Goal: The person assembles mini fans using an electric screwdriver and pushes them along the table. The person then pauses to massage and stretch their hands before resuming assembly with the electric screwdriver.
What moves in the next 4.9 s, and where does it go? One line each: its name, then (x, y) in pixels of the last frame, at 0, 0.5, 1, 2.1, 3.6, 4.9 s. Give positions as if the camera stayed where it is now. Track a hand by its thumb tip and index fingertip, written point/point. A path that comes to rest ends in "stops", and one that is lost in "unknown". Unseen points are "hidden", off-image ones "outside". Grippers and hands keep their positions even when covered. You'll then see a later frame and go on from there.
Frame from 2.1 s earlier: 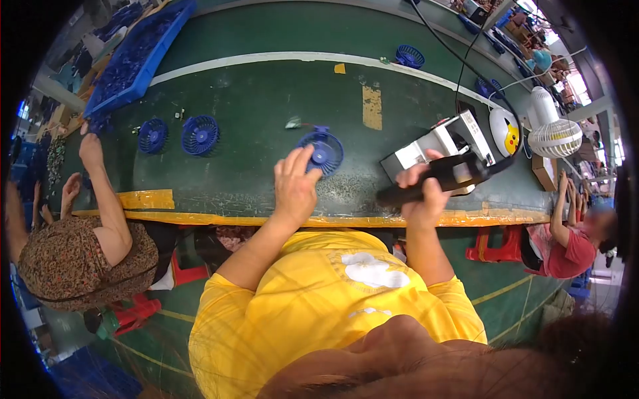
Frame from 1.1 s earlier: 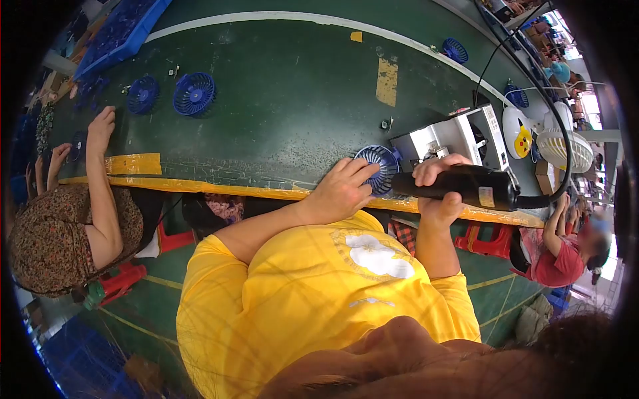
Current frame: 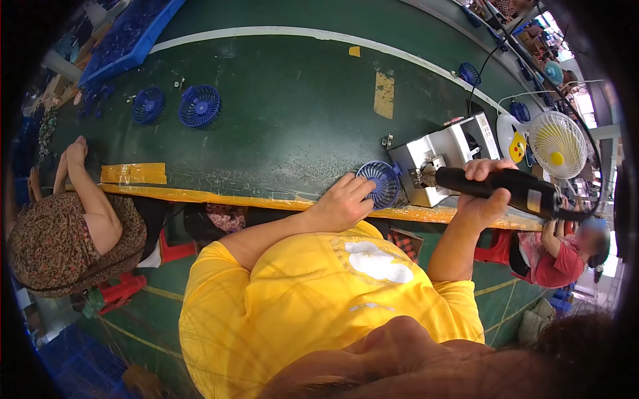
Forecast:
black electric screwdriver: (499, 187) (451, 172) (415, 166) (504, 189) (495, 190) (444, 191)
blue mini fan housing: (378, 185) (378, 186) (371, 188) (466, 69) stops
blue mini fan housing: (200, 106) (200, 106) (200, 106) (363, 167) (375, 185) (352, 20)
left hand: (366, 211)/(364, 204) (364, 211)/(364, 205) (361, 213)/(361, 209) (360, 200)/(356, 188) (357, 212)/(365, 205) (263, 82)/(258, 65)
right hand: (502, 198)/(497, 161) (443, 190)/(436, 148) (383, 183)/(391, 151) (503, 206)/(499, 163) (497, 202)/(491, 163) (434, 203)/(433, 161)

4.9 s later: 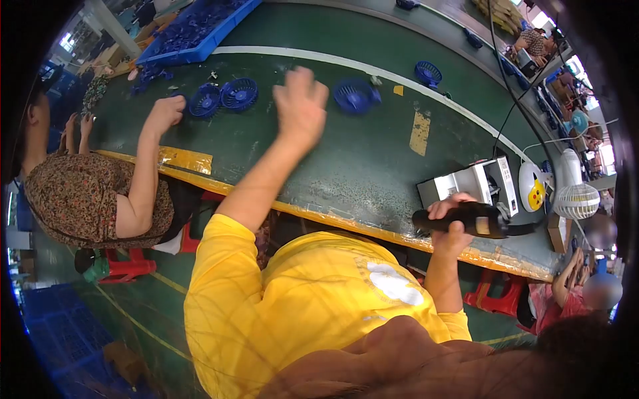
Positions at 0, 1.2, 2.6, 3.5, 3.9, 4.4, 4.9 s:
black electric screwdriver: (464, 219) (507, 240) (461, 217) (459, 204) (453, 197) (505, 234) (494, 221)
blue mini fan housing: (239, 95) (376, 181) (404, 209) (405, 211) (403, 211) (358, 57) (358, 57)
blue mini fan housing: (204, 100) (204, 100) (204, 100) (204, 100) (204, 100) (271, 118) (405, 208)
left hand: (321, 103)/(319, 87) (370, 214)/(383, 208) (386, 236)/(385, 227) (386, 240)/(391, 233) (383, 240)/(388, 234) (298, 137)/(290, 120) (393, 235)/(395, 226)
right hand: (454, 228)/(457, 194) (506, 257)/(506, 216) (441, 229)/(447, 195) (443, 215)/(447, 184) (437, 209)/(438, 180) (505, 248)/(506, 208) (492, 235)/(491, 198)

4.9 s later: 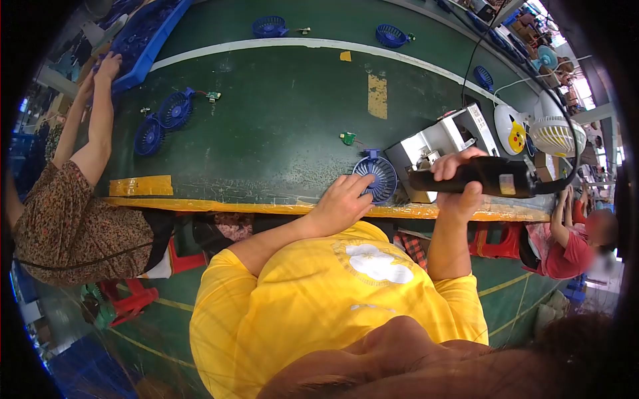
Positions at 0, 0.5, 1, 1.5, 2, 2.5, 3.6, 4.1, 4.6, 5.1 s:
black electric screwdriver: (474, 177) (437, 166) (489, 168) (453, 161) (408, 159) (475, 173) (426, 154) (456, 159) (465, 162) (406, 151)
blue mini fan housing: (374, 179) (374, 175) (367, 176) (375, 185) (370, 186) (242, 39) stops
blue mini fan housing: (175, 110) (175, 110) (175, 110) (175, 110) (175, 110) (178, 101) (361, 163) (362, 169) (374, 184) (372, 186)
left hand: (369, 209)/(368, 199) (369, 208)/(365, 200) (356, 203)/(362, 197) (363, 215)/(369, 206) (361, 214)/(365, 209) (200, 110)/(189, 98) (362, 196)/(357, 189) (360, 200)/(356, 194) (364, 213)/(364, 206) (361, 213)/(362, 208)
right hand: (475, 193)/(467, 151) (419, 179)/(421, 148) (491, 182)/(483, 138) (447, 178)/(438, 138) (378, 181)/(384, 147) (476, 188)/(467, 143) (404, 167)/(407, 135) (447, 172)/(442, 133) (467, 176)/(457, 139) (373, 171)/(379, 146)

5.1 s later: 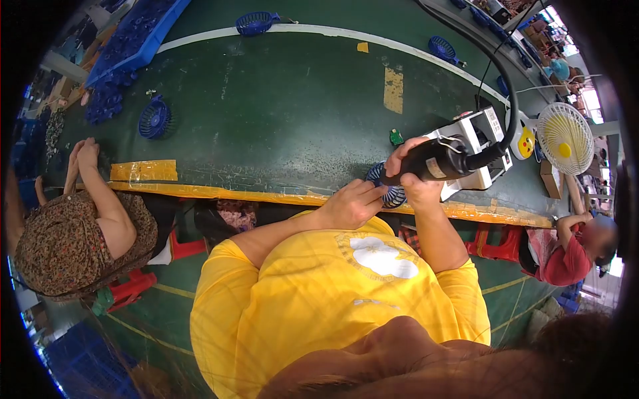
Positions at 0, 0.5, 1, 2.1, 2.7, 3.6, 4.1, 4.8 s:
black electric screwdriver: (429, 163) (488, 186) (503, 190) (464, 179) (476, 184) (479, 176) (436, 186) (509, 197)
blue mini fan housing: (386, 186) (280, 33) stops
blue mini fan housing: (154, 119) (154, 119) (290, 129) (395, 177) (391, 198) (331, 128) (461, 54) (461, 54)
blue mini fan housing: hidden (156, 119) (156, 119) (156, 119) (156, 119) (156, 119) (156, 119) (301, 121)
left hand: (374, 211)/(375, 207) (254, 91)/(247, 74) (307, 153)/(300, 145) (371, 204)/(373, 197) (370, 213)/(376, 206) (335, 155)/(330, 156) (322, 69)/(344, 51) (306, 149)/(301, 142)
right hand: (396, 181)/(402, 153) (497, 199)/(488, 150) (502, 200)/(500, 163) (452, 194)/(447, 153) (476, 200)/(468, 157) (483, 182)/(474, 149) (415, 193)/(421, 161) (506, 213)/(508, 168)

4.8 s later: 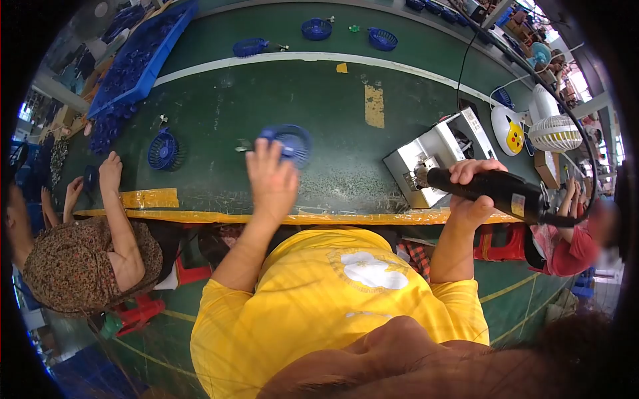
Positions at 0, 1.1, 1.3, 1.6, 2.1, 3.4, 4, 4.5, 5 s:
black electric screwdriver: (489, 190) (422, 178) (428, 177) (492, 190) (452, 187) (485, 181) (418, 178) (444, 180) (431, 207)
blue mini fan housing: (286, 146) (366, 187) (365, 190) (357, 183) (368, 203) (373, 204) (368, 203) (362, 196) (298, 36)
left hand: (295, 172)/(290, 166) (366, 216)/(361, 209) (362, 215)/(361, 208) (351, 211)/(357, 206) (362, 227)/(364, 221) (367, 231)/(369, 224) (365, 229)/(366, 224) (355, 223)/(355, 218) (426, 114)/(422, 110)
right hand: (487, 205)/(486, 161) (398, 193)/(405, 163) (412, 190)/(410, 156) (497, 203)/(490, 161) (452, 203)/(443, 158) (483, 187)/(479, 154) (397, 197)/(397, 163) (436, 191)/(430, 158) (406, 217)/(415, 186)

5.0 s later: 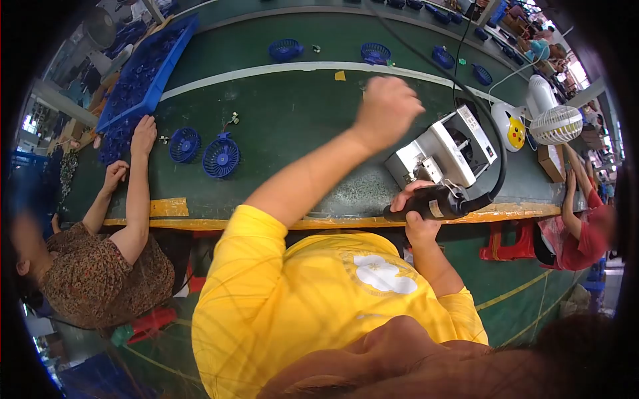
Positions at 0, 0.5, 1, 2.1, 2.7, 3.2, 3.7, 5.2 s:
black electric screwdriver: (427, 203) (425, 203) (483, 193) (416, 189) (475, 174) (420, 172) (398, 167) (451, 175)
blue mini fan housing: (221, 158) (221, 158) (260, 164) (367, 191) (364, 191) (368, 195) (365, 197) (277, 53)
blue mini fan housing: (184, 145) (184, 145) (184, 145) (184, 145) (184, 145) (184, 145) (184, 145) (365, 185)
left hand: (418, 114)/(414, 111) (359, 151)/(358, 119) (280, 187)/(276, 180) (371, 223)/(363, 216) (360, 220)/(366, 210) (366, 224)/(368, 216) (361, 224)/(366, 217) (367, 214)/(362, 207)
right hand: (403, 214)/(411, 185) (402, 216)/(409, 177) (481, 216)/(476, 165) (396, 208)/(400, 173) (475, 182)/(471, 151) (404, 190)/(402, 153) (375, 188)/(377, 157) (468, 190)/(442, 152)

